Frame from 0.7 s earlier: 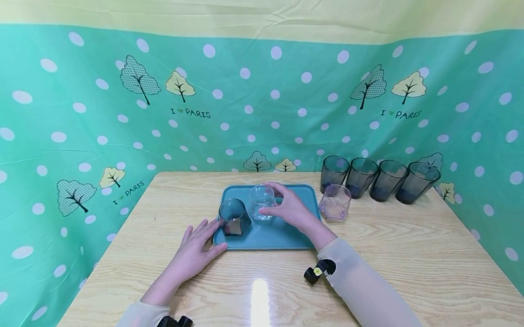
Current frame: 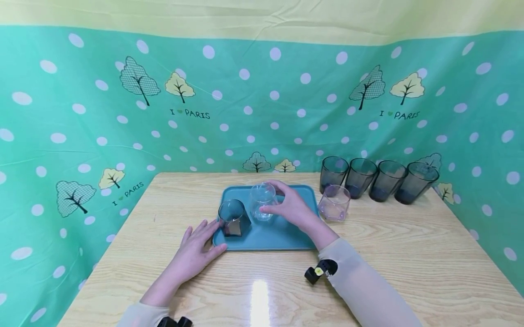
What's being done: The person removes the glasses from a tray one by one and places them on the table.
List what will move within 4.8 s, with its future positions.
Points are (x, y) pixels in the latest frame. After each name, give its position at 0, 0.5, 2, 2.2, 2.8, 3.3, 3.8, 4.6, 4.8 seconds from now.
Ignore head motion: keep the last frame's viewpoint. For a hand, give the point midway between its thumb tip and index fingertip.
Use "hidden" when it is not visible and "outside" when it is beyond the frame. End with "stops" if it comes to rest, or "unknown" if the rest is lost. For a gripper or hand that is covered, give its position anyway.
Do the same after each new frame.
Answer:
clear faceted glass: (264, 202) (265, 201) (306, 200) (314, 200) (339, 196) (364, 188) (378, 187) (375, 197) (373, 199)
right hand: (259, 195) (261, 193) (305, 197) (314, 196) (339, 191) (365, 181) (380, 181) (377, 191) (375, 193)

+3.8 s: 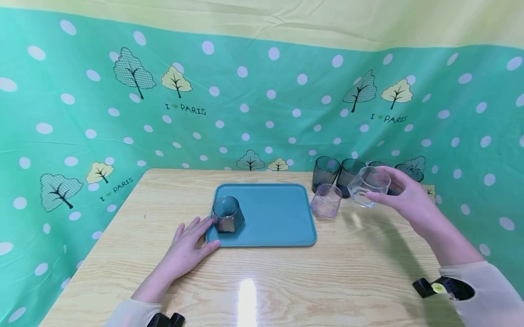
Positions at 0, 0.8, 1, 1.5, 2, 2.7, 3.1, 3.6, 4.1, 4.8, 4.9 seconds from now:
clear faceted glass: (369, 186) (365, 195) (363, 197) (360, 200) stops
right hand: (372, 180) (368, 190) (365, 192) (363, 194) (363, 195) stops

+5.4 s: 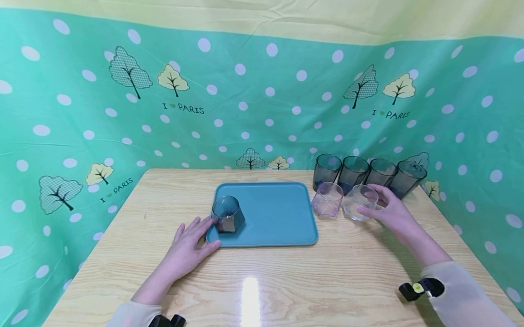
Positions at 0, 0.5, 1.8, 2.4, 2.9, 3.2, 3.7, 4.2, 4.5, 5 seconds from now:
right hand: (363, 196) (371, 185) (307, 176) (273, 186) (253, 193) (243, 197) (231, 202) (223, 207) stops

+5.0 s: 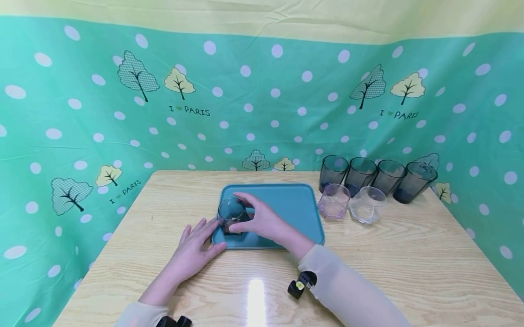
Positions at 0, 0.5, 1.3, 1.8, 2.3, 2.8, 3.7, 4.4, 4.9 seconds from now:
short smoky gray faceted glass: (234, 215) (234, 216) (234, 215) (234, 216) (234, 216) (234, 216) (238, 216) (250, 216) (268, 217)
right hand: (227, 211) (227, 210) (227, 210) (226, 211) (226, 211) (226, 212) (231, 211) (245, 212) (263, 214)

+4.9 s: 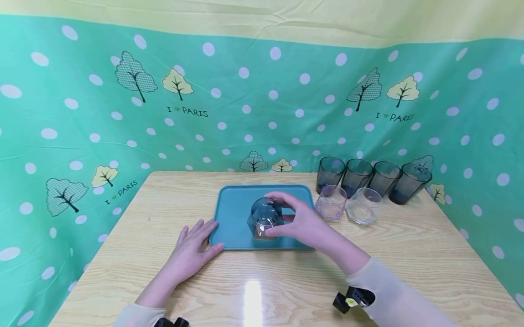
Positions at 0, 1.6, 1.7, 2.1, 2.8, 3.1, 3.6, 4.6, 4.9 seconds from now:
short smoky gray faceted glass: (266, 218) (363, 204) (368, 203) (389, 198) (405, 197) (409, 197) (408, 201) (400, 208) (399, 209)
right hand: (261, 214) (366, 197) (373, 195) (392, 191) (408, 188) (414, 188) (412, 194) (402, 201) (400, 202)

